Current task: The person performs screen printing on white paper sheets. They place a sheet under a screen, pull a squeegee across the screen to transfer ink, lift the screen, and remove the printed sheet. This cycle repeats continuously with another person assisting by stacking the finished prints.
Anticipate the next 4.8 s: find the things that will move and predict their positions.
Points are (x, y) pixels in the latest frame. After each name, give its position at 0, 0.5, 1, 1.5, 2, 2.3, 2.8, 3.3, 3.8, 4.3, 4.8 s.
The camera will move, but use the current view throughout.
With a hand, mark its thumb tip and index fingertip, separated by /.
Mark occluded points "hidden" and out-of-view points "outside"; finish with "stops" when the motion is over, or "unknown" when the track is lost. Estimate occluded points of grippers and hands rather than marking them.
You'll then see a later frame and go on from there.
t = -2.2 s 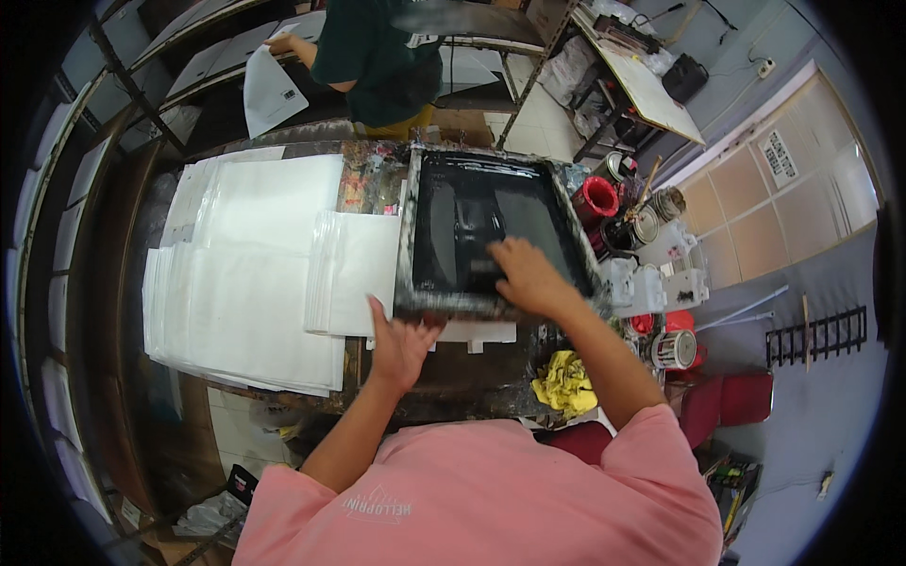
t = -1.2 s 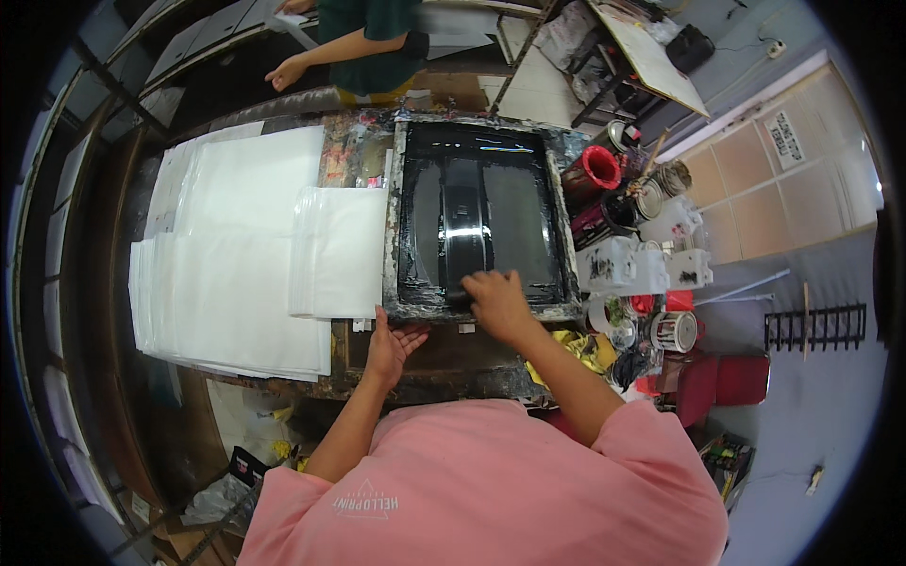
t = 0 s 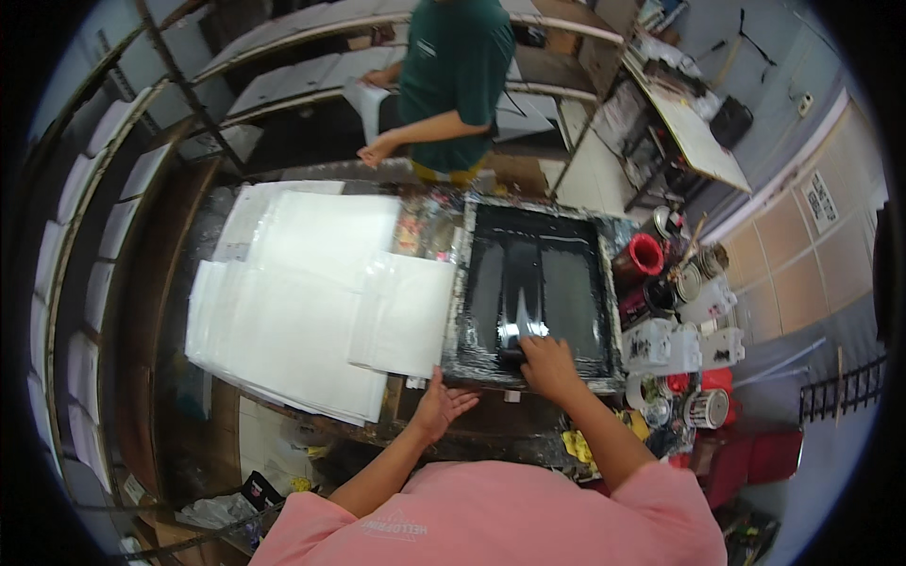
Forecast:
ink-stained screen printing frame: (535, 290) (555, 249) (562, 231) (552, 263) (562, 255) (557, 254) (559, 268) (547, 278) (526, 301) (528, 302) (565, 266)
small black squeegee: (524, 350) (556, 256) (569, 213) (555, 245) (553, 224) (556, 226) (555, 244) (540, 298) (512, 370) (519, 299) (550, 259)
white sheet: (406, 314) (454, 326) (458, 324) (404, 163) stops
left hand: (433, 365)/(460, 375) (456, 371)/(419, 337) (438, 334)/(407, 312) (448, 360)/(447, 336) (485, 389)/(485, 364) (484, 382)/(483, 359) (485, 383)/(480, 355) (433, 351)/(460, 332) (421, 364)/(447, 383) (418, 367)/(445, 384) (447, 330)/(456, 302)
right hand: (521, 361)/(524, 338) (531, 257)/(563, 252) (538, 212)/(567, 207) (531, 243)/(564, 237) (524, 225)/(562, 219) (528, 226)/(563, 219) (529, 245)/(562, 239) (520, 307)/(549, 274) (515, 373)/(508, 354) (519, 315)/(514, 296) (525, 260)/(560, 253)

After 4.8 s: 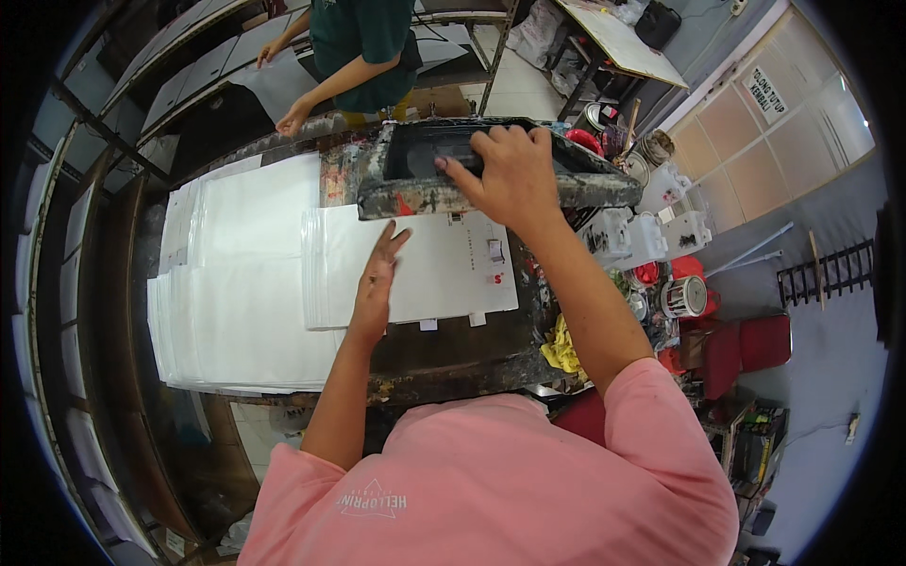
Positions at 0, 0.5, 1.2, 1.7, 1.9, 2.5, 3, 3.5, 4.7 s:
ink-stained screen printing frame: (488, 167) (466, 140) (486, 164) (485, 155) (479, 157) (471, 218) (470, 225) (470, 199) (470, 161)
small black squeegee: (470, 163) (467, 113) (466, 146) (461, 132) (462, 129) (474, 288) (452, 209) (475, 266) (469, 141)
white sheet: (413, 266) (404, 258) (279, 120) stops
white sheet: hidden hidden (419, 261) (419, 261) (419, 261) (419, 261) (419, 261) (419, 261) (313, 261)
left hand: (383, 265)/(389, 237) (403, 313)/(360, 288) (441, 320)/(437, 295) (462, 340)/(451, 300) (464, 339)/(453, 298) (364, 312)/(406, 319) (371, 317)/(395, 339) (354, 302)/(402, 290) (294, 287)/(271, 270)
right hand: (442, 169)/(481, 156) (433, 116)/(476, 110) (435, 155)/(475, 139) (428, 139)/(475, 129) (430, 138)/(475, 126) (479, 300)/(467, 277) (457, 220)/(448, 206) (461, 273)/(480, 244) (441, 145)/(479, 136)

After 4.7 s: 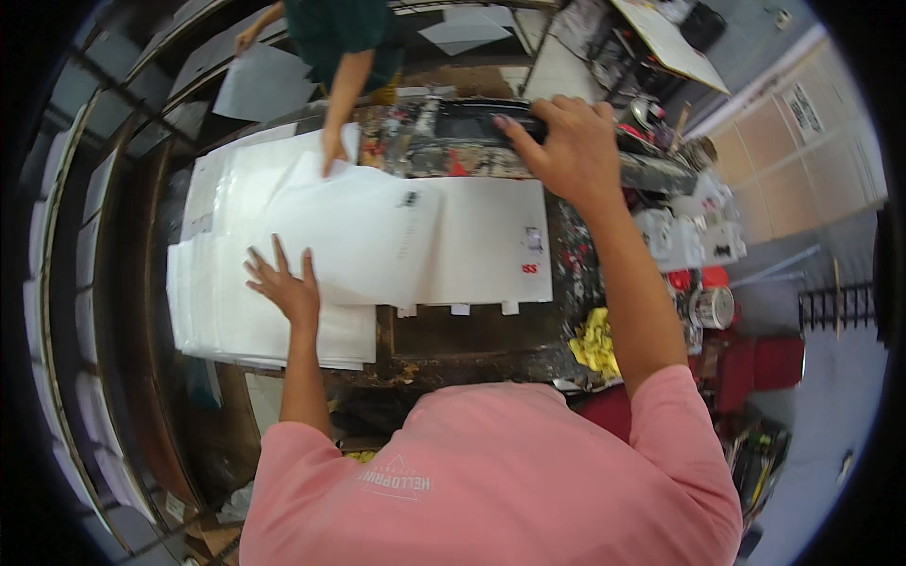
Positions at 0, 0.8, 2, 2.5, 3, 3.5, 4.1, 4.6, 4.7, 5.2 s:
ink-stained screen printing frame: (531, 149) (538, 150) (513, 210) (537, 180) (543, 138) (534, 150) (543, 148) (541, 145) (536, 161) (513, 199)
small black squeegee: (531, 127) (526, 120) (496, 185) (531, 219) (530, 113) (534, 122) (534, 124) (535, 135) (529, 179) (513, 179)
white sheet: (347, 233) (227, 98) (227, 98) (227, 98) (227, 98) (227, 98) (227, 98) hidden hidden hidden
white sheet: (481, 243) (481, 243) (481, 243) (481, 243) (452, 246) (400, 241) (176, 165) stops
left hand: (326, 260)/(303, 241) (482, 309)/(485, 283) (406, 294)/(431, 311) (382, 271)/(436, 252) (430, 321)/(390, 290) (339, 279)/(311, 259) (490, 305)/(492, 281) (487, 284)/(476, 246) (423, 266)/(446, 230) (409, 292)/(444, 297)
right hand: (503, 129)/(540, 124) (495, 122)/(538, 112) (498, 198)/(493, 181) (506, 223)/(535, 202) (502, 111)/(542, 110) (505, 120)/(540, 113) (500, 129)/(542, 120) (509, 140)/(542, 129) (506, 184)/(535, 160) (516, 190)/(505, 172)

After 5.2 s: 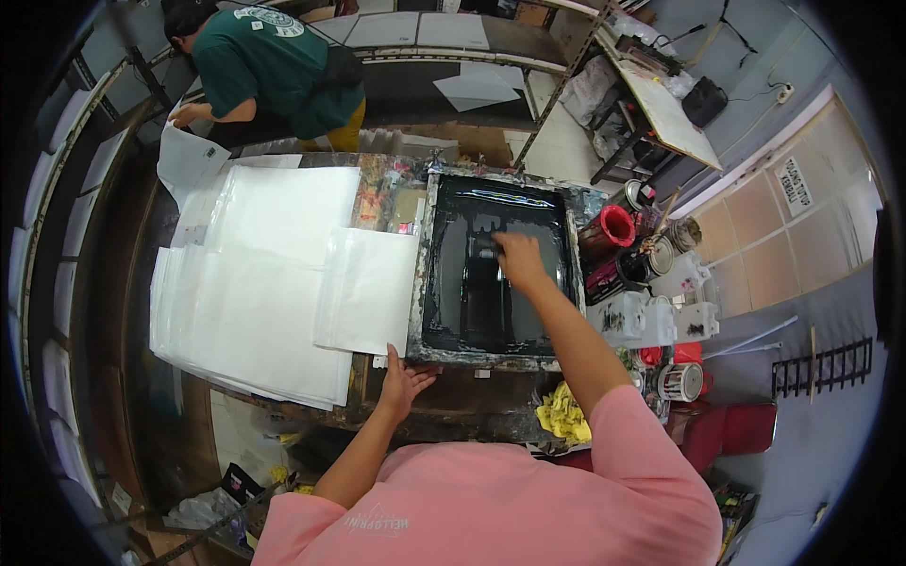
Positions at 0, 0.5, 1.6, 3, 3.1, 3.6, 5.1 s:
ink-stained screen printing frame: (498, 266) (496, 272) (496, 277) (534, 222) (533, 222) (535, 236) (535, 229)
small black squeegee: (501, 246) (487, 214) (482, 269) (537, 186) (536, 188) (533, 211) (533, 206)
white sheet: (368, 290) (368, 290) (368, 290) (455, 290) (456, 286) (192, 181) (192, 181)
left hand: (386, 343)/(419, 351) (379, 355)/(404, 361) (381, 348)/(403, 366) (404, 332)/(371, 301) (401, 322)/(370, 292) (452, 355)/(450, 324) (467, 336)/(470, 318)
right hand: (502, 257)/(494, 239) (487, 228)/(484, 212) (484, 277)/(478, 264) (510, 187)/(544, 180) (510, 188)/(543, 180) (503, 213)/(540, 201) (505, 206)/(542, 198)

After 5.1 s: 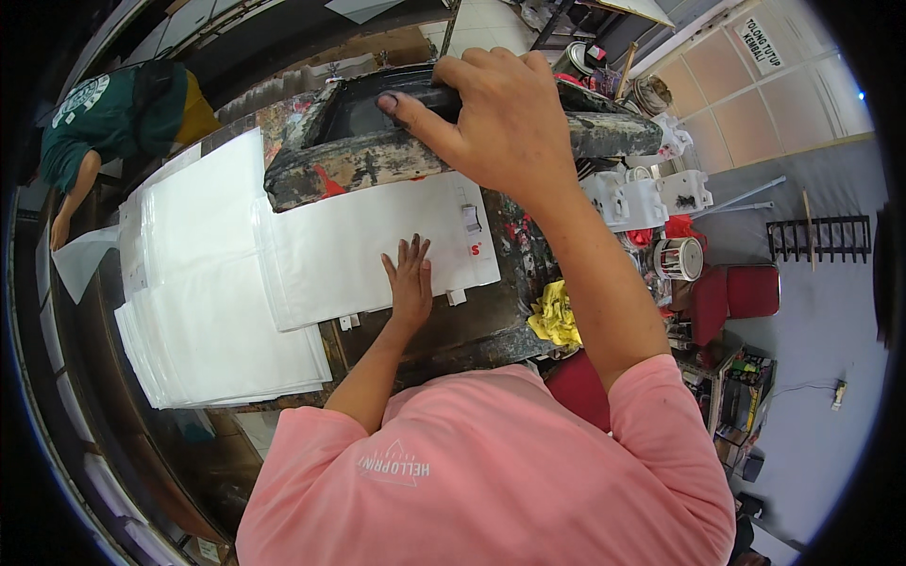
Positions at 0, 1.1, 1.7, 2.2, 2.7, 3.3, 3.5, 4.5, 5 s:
ink-stained screen printing frame: (446, 130) (425, 127) (440, 185) (442, 186) (453, 164) (420, 107) (429, 108) (441, 136) (443, 183)
small black squeegee: (435, 102) (456, 85) (452, 268) (414, 160) (448, 201) (440, 64) (444, 65) (428, 96) (450, 254)
white sheet: (382, 248) (382, 248) (382, 248) (382, 248) (382, 248) (368, 240) (368, 239) (265, 273) (265, 273)
left hand: (428, 262)/(426, 240) (445, 286)/(433, 256) (343, 300)/(386, 298) (345, 303)/(384, 308) (292, 296)/(352, 256) (376, 311)/(322, 290) (339, 285)/(298, 270) (433, 288)/(421, 259) (333, 304)/(377, 295)
right hand: (392, 115)/(447, 87) (403, 99)/(452, 76) (460, 284)/(446, 262) (422, 169)/(411, 154) (417, 211)/(457, 178) (383, 69)/(433, 50) (389, 77)/(440, 59) (381, 110)/(440, 81) (458, 267)/(443, 240)

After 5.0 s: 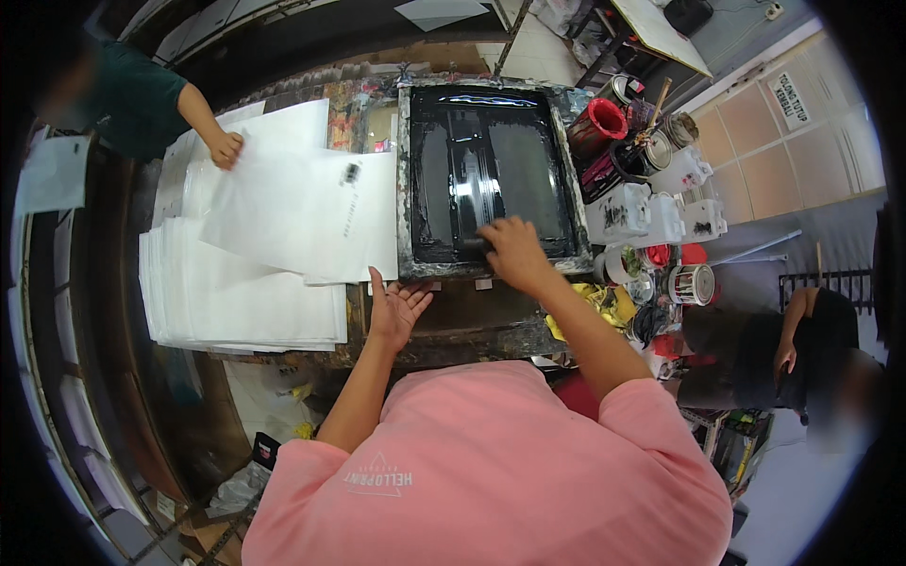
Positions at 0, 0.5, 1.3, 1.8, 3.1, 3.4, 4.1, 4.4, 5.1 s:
ink-stained screen printing frame: (488, 177) (481, 185) (511, 133) (504, 97) (502, 107) (497, 139) (483, 185) (487, 180) (482, 187)
small black squeegee: (484, 242) (467, 180) (502, 129) (508, 67) (506, 77) (507, 141) (463, 113) (472, 184) (467, 211)
white sheet: (455, 224) (455, 224) (455, 224) (416, 215) (142, 214) stops
left hand: (368, 266)/(406, 273) (377, 271)/(403, 291) (385, 231)/(389, 202) (395, 292)/(345, 264) (458, 277)/(450, 247) (419, 254)/(420, 201) (374, 285)/(404, 293) (377, 278)/(413, 282) (376, 276)/(398, 303)
right hand: (489, 256)/(480, 228) (469, 190)/(462, 170) (474, 129)/(510, 116) (473, 63)/(504, 51) (472, 67)/(513, 70) (480, 149)/(508, 117) (463, 121)/(455, 113) (476, 192)/(466, 180) (470, 218)/(463, 202)

